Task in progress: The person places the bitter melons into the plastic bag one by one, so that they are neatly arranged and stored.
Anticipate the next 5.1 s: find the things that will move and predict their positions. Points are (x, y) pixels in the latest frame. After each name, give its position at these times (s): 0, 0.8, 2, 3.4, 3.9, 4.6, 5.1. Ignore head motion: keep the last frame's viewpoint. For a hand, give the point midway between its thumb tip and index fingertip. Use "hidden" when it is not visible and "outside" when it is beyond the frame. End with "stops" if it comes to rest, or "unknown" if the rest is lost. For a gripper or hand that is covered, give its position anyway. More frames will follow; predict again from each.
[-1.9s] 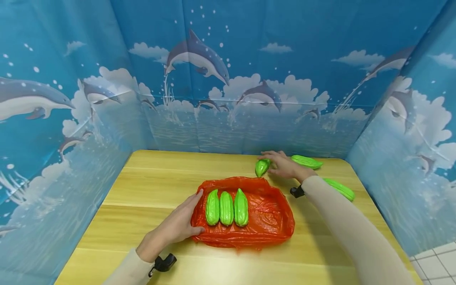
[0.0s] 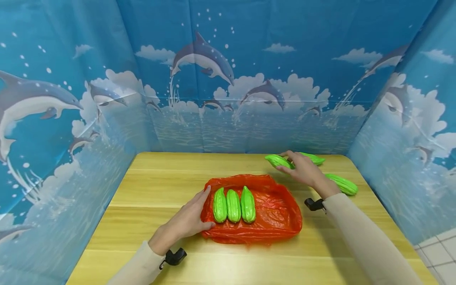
green bitter melon: (279, 162) (280, 166) (279, 175) (268, 188) (266, 190) (264, 194) (263, 197)
right hand: (285, 162) (285, 166) (284, 174) (273, 182) (271, 184) (268, 187) (268, 190)

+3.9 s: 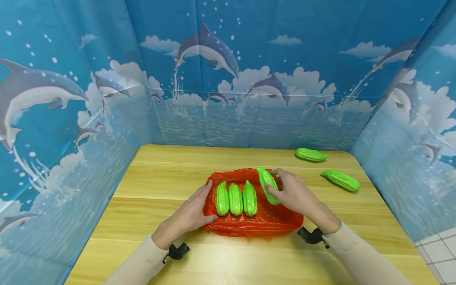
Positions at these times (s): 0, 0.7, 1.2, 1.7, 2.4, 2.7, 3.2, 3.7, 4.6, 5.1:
green bitter melon: (269, 185) (266, 189) (265, 192) (265, 193) (263, 197) stops
right hand: (273, 179) (271, 182) (271, 185) (270, 186) (272, 189) (276, 184) (287, 176) (302, 169) (324, 173) (334, 175)

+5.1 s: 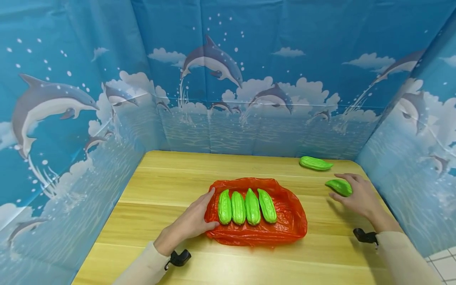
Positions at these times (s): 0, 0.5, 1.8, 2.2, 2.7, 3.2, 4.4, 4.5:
green bitter melon: (341, 188) (343, 188) (338, 187) (333, 185) (328, 184) (325, 185) (317, 186) (315, 185)
right hand: (339, 184) (345, 186) (342, 186) (337, 184) (333, 184) (330, 185) (321, 185) (321, 185)

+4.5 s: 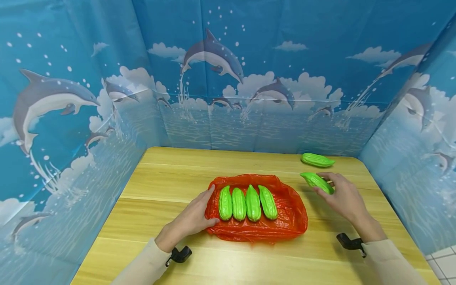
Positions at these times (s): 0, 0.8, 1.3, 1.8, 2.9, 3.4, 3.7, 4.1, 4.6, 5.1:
green bitter melon: (316, 182) (310, 183) (305, 181) (298, 181) (289, 185) (284, 187) (278, 189) (271, 190) (266, 193) (259, 193)
right hand: (322, 182) (313, 181) (309, 178) (303, 177) (294, 180) (289, 181) (283, 184) (277, 187) (271, 188) (264, 187)

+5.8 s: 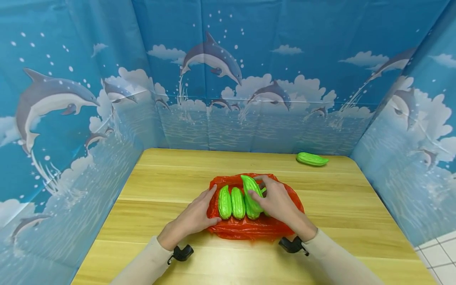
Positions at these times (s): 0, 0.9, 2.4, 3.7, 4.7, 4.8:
right hand: (257, 186) (256, 189) (264, 186) (293, 164) (312, 159) (313, 158)

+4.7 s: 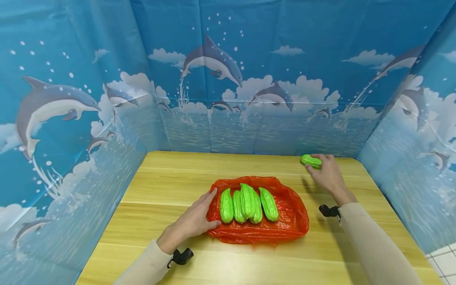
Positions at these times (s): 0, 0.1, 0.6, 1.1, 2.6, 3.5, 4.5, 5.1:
green bitter melon: (313, 162) (313, 162) (313, 162) (313, 162) (314, 173) (311, 172) (304, 169) (302, 168)
right hand: (316, 161) (317, 161) (320, 160) (320, 162) (318, 170) (318, 169) (309, 168) (306, 168)

